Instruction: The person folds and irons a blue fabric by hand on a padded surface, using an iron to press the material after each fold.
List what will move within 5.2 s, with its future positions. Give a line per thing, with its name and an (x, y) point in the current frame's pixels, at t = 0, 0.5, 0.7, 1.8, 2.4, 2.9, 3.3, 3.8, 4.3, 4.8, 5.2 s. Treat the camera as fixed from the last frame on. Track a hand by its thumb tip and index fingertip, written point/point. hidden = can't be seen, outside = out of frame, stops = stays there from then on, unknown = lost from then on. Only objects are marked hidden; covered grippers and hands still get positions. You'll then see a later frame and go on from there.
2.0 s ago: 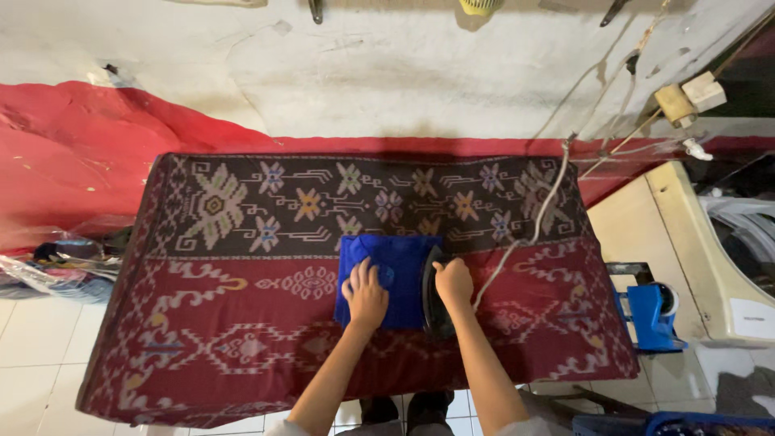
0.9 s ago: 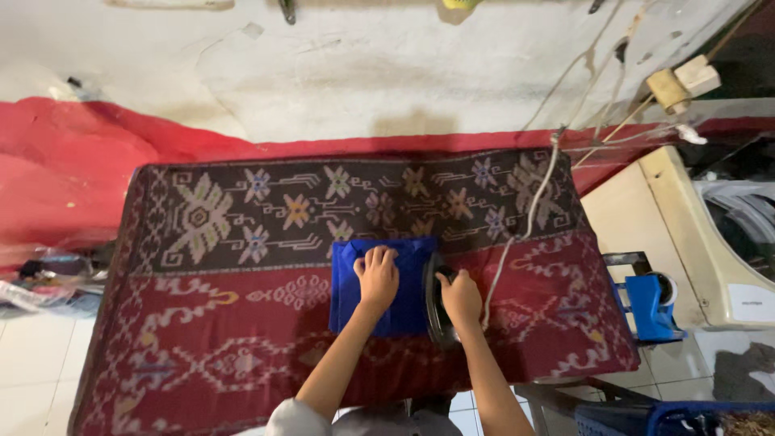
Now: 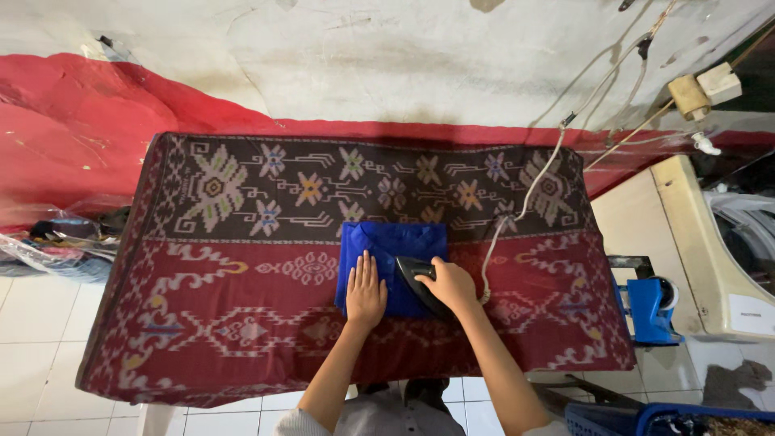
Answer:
black corded iron: (429, 286) (422, 274) (424, 272) (430, 279) (419, 311) (421, 309) (447, 280) (467, 304) (375, 313) (347, 280) (345, 281)
left hand: (383, 281)/(371, 257) (382, 284)/(369, 258) (383, 284)/(370, 258) (383, 285)/(370, 258) (383, 284)/(372, 259) (382, 284)/(371, 259) (382, 285)/(371, 260) (382, 281)/(370, 256) (323, 290)/(320, 285) (298, 288)/(307, 288) (296, 285)/(307, 286)
right hand: (417, 277)/(436, 266) (411, 262)/(431, 250) (416, 261)/(437, 256) (421, 265)/(440, 252) (407, 284)/(429, 283) (413, 284)/(433, 285) (444, 254)/(465, 260) (464, 277)/(483, 284) (369, 287)/(386, 292) (337, 261)/(354, 260) (334, 262)/(352, 262)

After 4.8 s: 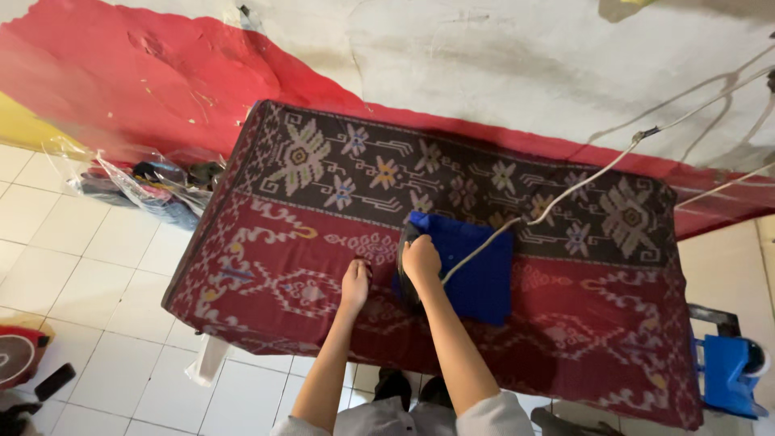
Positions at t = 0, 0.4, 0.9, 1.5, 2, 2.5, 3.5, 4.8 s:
black corded iron: (411, 264) (408, 265) (410, 256) (457, 231) (430, 228) (471, 227) (505, 251) (660, 256)
left hand: (362, 261)/(370, 263) (360, 258)/(370, 262) (364, 263)/(369, 264) (385, 272)/(375, 266) (407, 272)/(399, 263) (405, 271)/(397, 261) (444, 275)/(444, 258) (562, 292)/(563, 270)
right hand: (405, 243)/(421, 246) (402, 244)/(418, 248) (397, 240)/(409, 227) (449, 230)/(459, 213) (422, 228)/(432, 213) (460, 223)/(474, 207) (496, 243)/(513, 236) (686, 265)/(673, 265)

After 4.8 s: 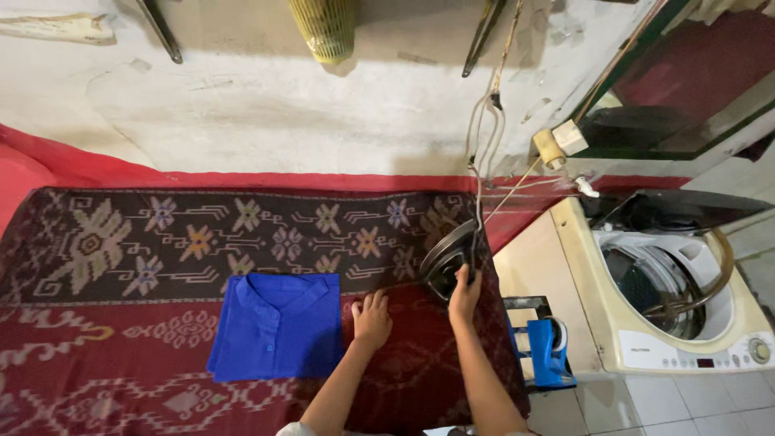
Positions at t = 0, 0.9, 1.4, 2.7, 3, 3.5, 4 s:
folded blue shirt: (277, 326) (277, 326) (284, 330) (83, 262) (59, 235) (63, 238) (37, 235)
black corded iron: (452, 262) (448, 298) (448, 298) hidden hidden hidden hidden
left hand: (388, 319)/(385, 296) (294, 320)/(283, 308) (232, 358)/(206, 356) (27, 271)/(34, 263) outside (6, 251)/(1, 245) (41, 302)/(7, 288)
right hand: (465, 265)/(462, 266) (374, 318)/(381, 313) (322, 321)/(331, 313) (128, 252)/(143, 239) (110, 229)/(121, 217) (118, 233)/(138, 224) (128, 273)/(144, 264)

